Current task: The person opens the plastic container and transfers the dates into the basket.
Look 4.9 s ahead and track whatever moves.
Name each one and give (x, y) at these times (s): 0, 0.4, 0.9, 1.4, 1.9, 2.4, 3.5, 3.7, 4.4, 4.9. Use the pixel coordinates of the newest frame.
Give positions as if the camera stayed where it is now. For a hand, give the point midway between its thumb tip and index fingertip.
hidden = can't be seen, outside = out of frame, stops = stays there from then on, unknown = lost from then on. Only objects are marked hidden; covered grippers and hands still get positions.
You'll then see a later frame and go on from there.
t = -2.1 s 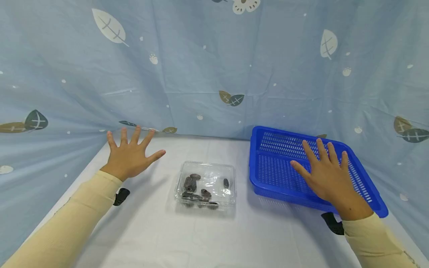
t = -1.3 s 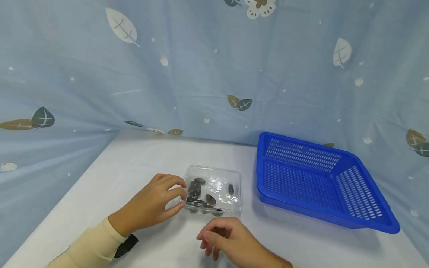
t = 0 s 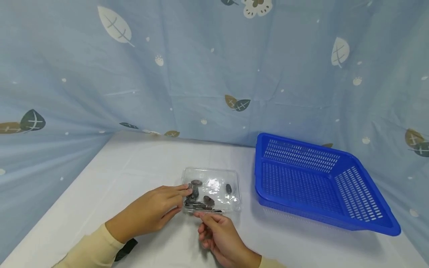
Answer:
clear plastic clamshell container: (211, 191) (211, 191) (211, 192) (212, 191) (212, 191) (213, 189) (210, 181) (209, 182) (206, 184) (207, 184)
left hand: (175, 213) (182, 204) (182, 204) (182, 209) (191, 206) (191, 189) (188, 159) (186, 164) (183, 172) (183, 172)
right hand: (194, 217) (194, 217) (194, 217) (203, 224) (235, 216) (234, 218) (232, 223) (231, 225) (227, 215) (200, 196)

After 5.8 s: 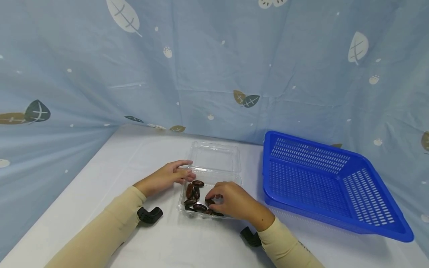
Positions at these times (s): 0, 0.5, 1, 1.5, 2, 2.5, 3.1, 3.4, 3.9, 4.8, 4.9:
reddish-brown date: (210, 203) (211, 201) (210, 193) (251, 171) (284, 169) (281, 183) (280, 191) stops
right hand: (206, 206) (207, 205) (207, 196) (251, 175) (283, 171) (279, 184) (279, 177) (266, 170) (219, 183) (196, 208) (196, 208)

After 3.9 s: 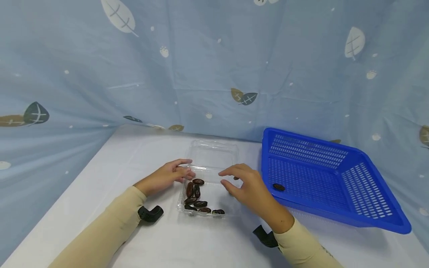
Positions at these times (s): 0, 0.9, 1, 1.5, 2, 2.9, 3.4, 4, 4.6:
dark brown date: (200, 204) (199, 204) (200, 204) (200, 204) (200, 203) (240, 171) (275, 165) (275, 179) (276, 180)
right hand: (218, 181) (196, 206) (196, 206) (197, 206) (196, 205) (241, 174) (278, 166) (276, 178) (279, 177)

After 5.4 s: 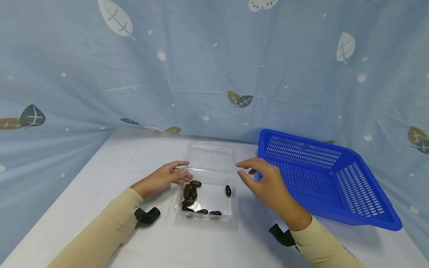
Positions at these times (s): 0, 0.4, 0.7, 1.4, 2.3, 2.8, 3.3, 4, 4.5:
dark brown date: (193, 193) (193, 193) (193, 193) (193, 192) (195, 193) (196, 188) (217, 171) (273, 162) (278, 171)
right hand: (236, 171) (205, 176) (194, 181) (188, 193) (191, 196) (194, 190) (216, 175) (276, 164) (279, 172)

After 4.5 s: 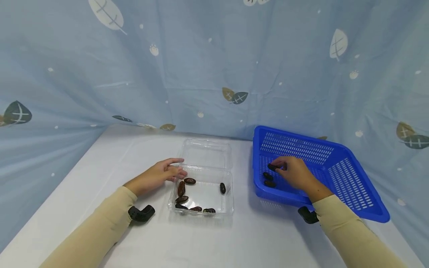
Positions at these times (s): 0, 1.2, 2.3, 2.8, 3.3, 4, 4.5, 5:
dark brown date: (182, 199) (182, 199) (182, 199) (182, 199) (181, 200) (182, 200) (183, 197) (191, 177)
right hand: (273, 169) (272, 165) (194, 184) (181, 192) (180, 201) (180, 204) (182, 199) (192, 181)

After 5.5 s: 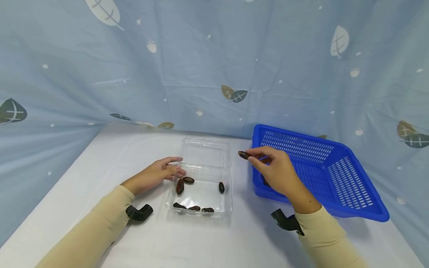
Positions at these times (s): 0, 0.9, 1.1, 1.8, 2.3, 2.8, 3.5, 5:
dark brown date: (245, 155) (274, 173) (274, 174) (273, 176) (274, 179) stops
right hand: (246, 158) (278, 174) (277, 176) (276, 179) (272, 161) (223, 171) (183, 184) (175, 197)

